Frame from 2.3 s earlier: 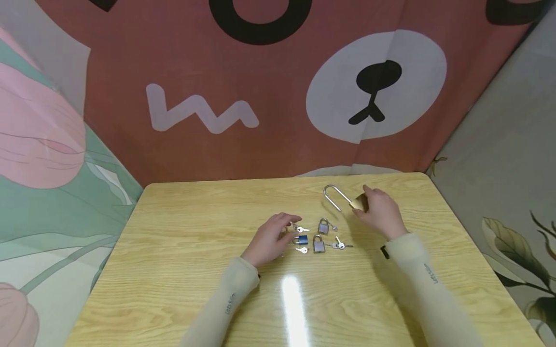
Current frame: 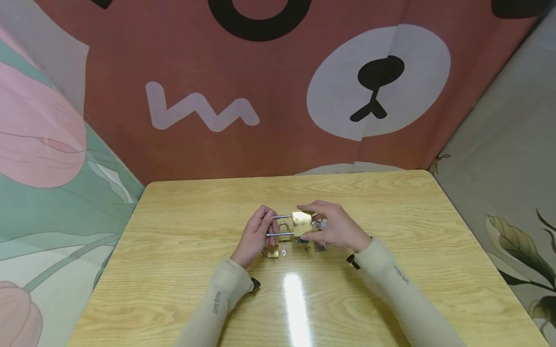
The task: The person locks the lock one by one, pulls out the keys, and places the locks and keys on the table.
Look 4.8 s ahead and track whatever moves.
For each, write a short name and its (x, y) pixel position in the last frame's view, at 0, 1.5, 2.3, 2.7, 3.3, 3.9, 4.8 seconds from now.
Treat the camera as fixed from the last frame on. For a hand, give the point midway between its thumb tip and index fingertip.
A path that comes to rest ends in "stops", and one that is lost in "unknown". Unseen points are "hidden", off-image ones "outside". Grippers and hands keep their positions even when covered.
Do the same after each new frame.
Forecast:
silver key: hidden hidden hidden hidden hidden (311, 225) (329, 216)
right hand: (301, 224) (297, 225) (297, 224) (297, 224) (300, 221) (312, 228) (335, 219)

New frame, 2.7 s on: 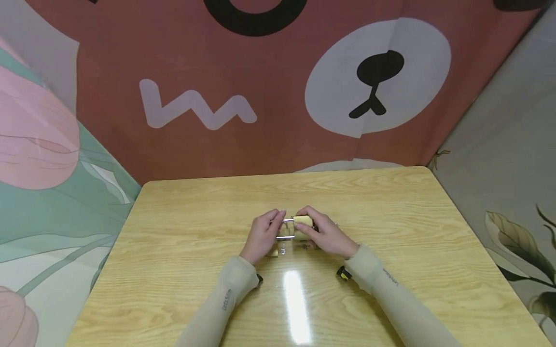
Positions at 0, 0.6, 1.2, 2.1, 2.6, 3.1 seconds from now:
large brass long-shackle padlock: (296, 227) (296, 228) (291, 223) (284, 222) stops
silver key: hidden hidden (310, 224) (328, 215) (318, 212) (315, 206)
left hand: (285, 221) (282, 221) (277, 217) (268, 216) stops
right hand: (297, 223) (299, 220) (312, 227) (335, 218) (323, 212) (319, 206)

